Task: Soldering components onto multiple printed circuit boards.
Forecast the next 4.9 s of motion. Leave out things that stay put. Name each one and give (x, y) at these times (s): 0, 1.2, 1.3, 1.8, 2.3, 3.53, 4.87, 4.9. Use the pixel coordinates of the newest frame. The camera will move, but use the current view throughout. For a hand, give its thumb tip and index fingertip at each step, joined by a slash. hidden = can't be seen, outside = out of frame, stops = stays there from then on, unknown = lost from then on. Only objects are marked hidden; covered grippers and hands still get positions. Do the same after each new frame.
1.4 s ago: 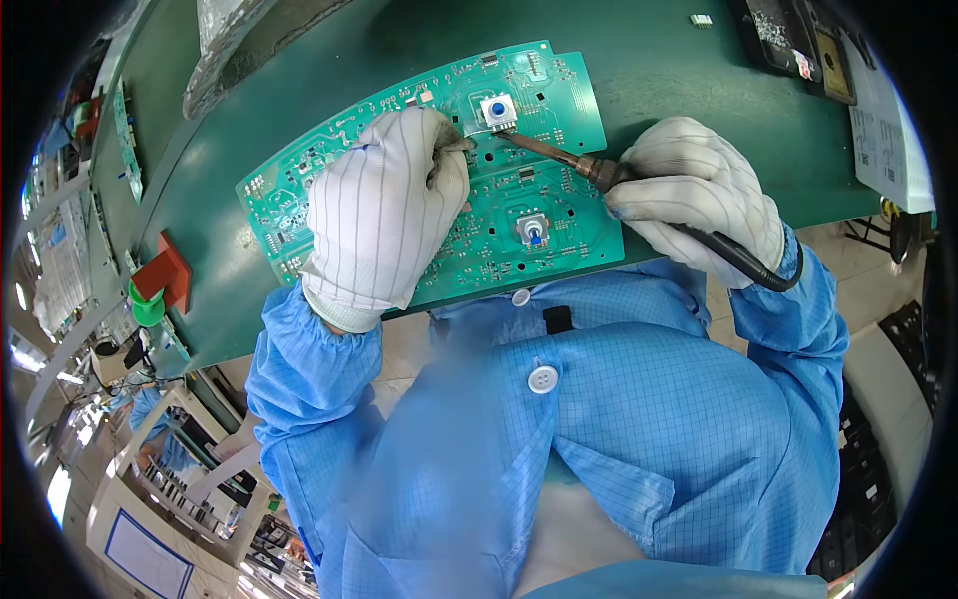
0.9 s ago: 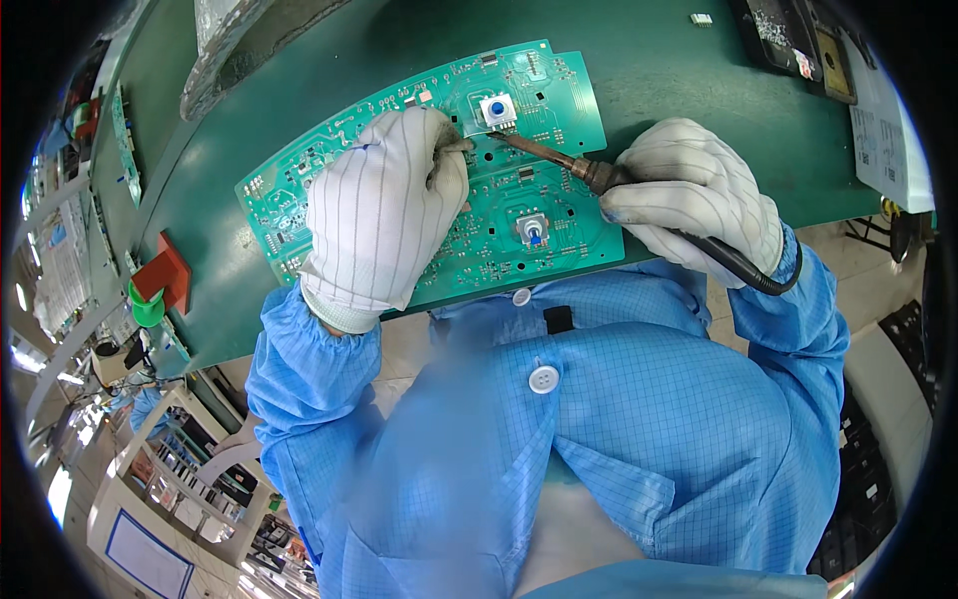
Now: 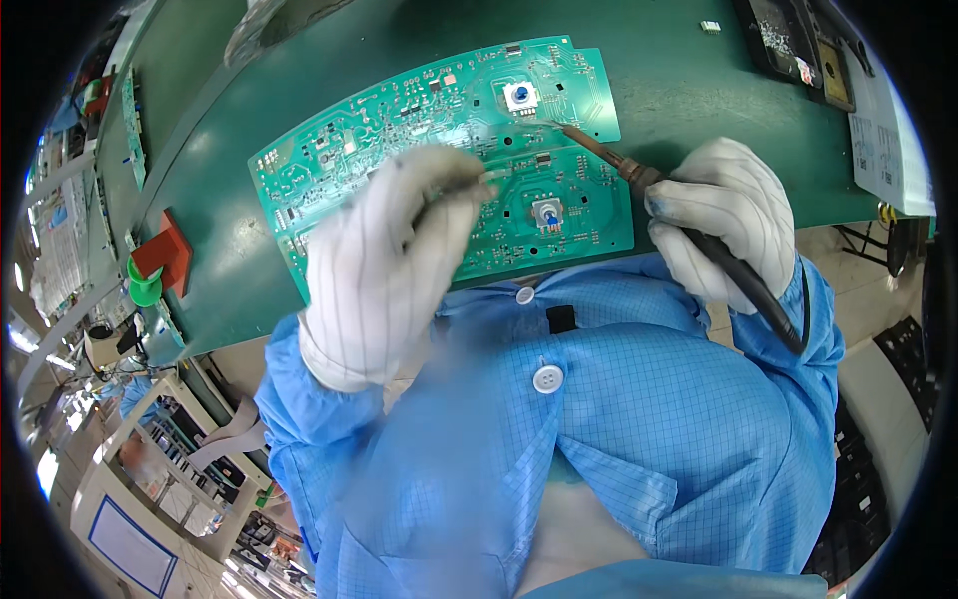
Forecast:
black-handled soldering iron: (669, 199) (806, 108) (769, 113) (671, 170) (666, 167) (673, 162) (703, 149) (703, 149)
thin solder wire: (495, 178) (488, 169) (490, 150) (497, 54) (532, 53) hidden hidden hidden
left hand: (469, 198)/(464, 179) (438, 190)/(438, 177) (361, 147)/(396, 145) (469, 54)/(434, 59) (502, 54)/(467, 37) (524, 50)/(490, 33) (550, 63)/(489, 56) (540, 58)/(490, 52)
right hand: (650, 218)/(645, 196) (781, 108)/(786, 81) (745, 112)/(758, 84) (645, 175)/(665, 150) (633, 175)/(652, 150) (637, 172)/(658, 143) (667, 150)/(690, 126) (669, 152)/(691, 129)

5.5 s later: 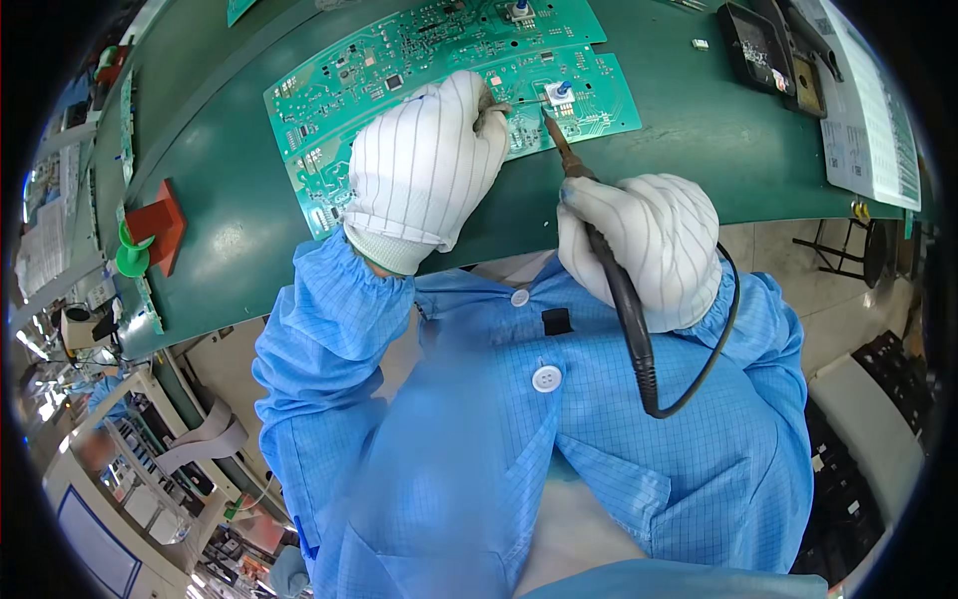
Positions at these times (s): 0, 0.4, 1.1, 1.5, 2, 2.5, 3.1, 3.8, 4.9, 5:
black-handled soldering iron: (596, 232) (586, 217) (589, 214) (581, 211) (576, 215) (677, 184) (677, 164) (671, 158) (657, 168) (651, 169)
thin solder wire: (512, 105) (516, 102) (519, 103) (525, 93) (513, 80) (502, 68) (498, 131) (507, 119) stops
left hand: (492, 113)/(472, 109) (494, 111)/(473, 102) (496, 110)/(489, 96) (503, 92)/(489, 88) (572, 66)/(483, 72) (528, 101)/(466, 82) (475, 134)/(460, 135) (480, 116)/(471, 106) (475, 126)/(471, 118) (477, 127)/(471, 118)
right hand: (584, 200)/(579, 190) (579, 192)/(569, 175) (571, 209)/(570, 163) (571, 186)/(567, 165) (567, 193)/(561, 166) (650, 175)/(662, 162) (648, 160)/(664, 142) (663, 183)/(659, 164) (654, 195)/(649, 176) (649, 198)/(646, 178)

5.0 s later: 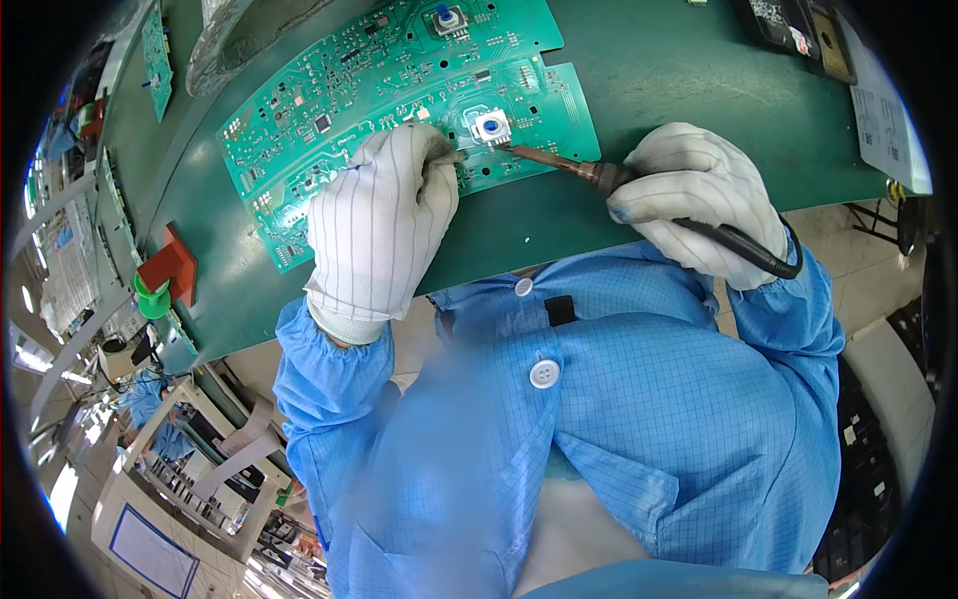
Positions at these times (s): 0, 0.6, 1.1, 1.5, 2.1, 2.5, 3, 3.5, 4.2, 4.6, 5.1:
black-handled soldering iron: (639, 190) (644, 187) (649, 186) (636, 190) (637, 188) (658, 182) (661, 183) (692, 165) (739, 137) (713, 141) (825, 69)
thin solder wire: (467, 150) (471, 146) (475, 142) (473, 140) (476, 137) (478, 139) (481, 136) (480, 132) (525, 116) (530, 113) (612, 103)
left hand: (439, 159)/(429, 152) (440, 153)/(431, 145) (451, 148)/(438, 143) (451, 146)/(438, 140) (453, 148)/(442, 139) (449, 145)/(442, 136) (451, 144)/(443, 135) (446, 137)/(440, 132) (492, 120)/(484, 113) (495, 118)/(490, 109) (571, 104)/(564, 100)
right hand: (639, 222)/(631, 206) (645, 215)/(618, 203) (649, 216)/(621, 203) (641, 212)/(614, 205) (635, 209)/(611, 202) (653, 205)/(632, 197) (655, 198)/(633, 196) (688, 194)/(672, 175) (741, 178)/(728, 146) (721, 179)/(711, 153) (814, 70)/(816, 47)

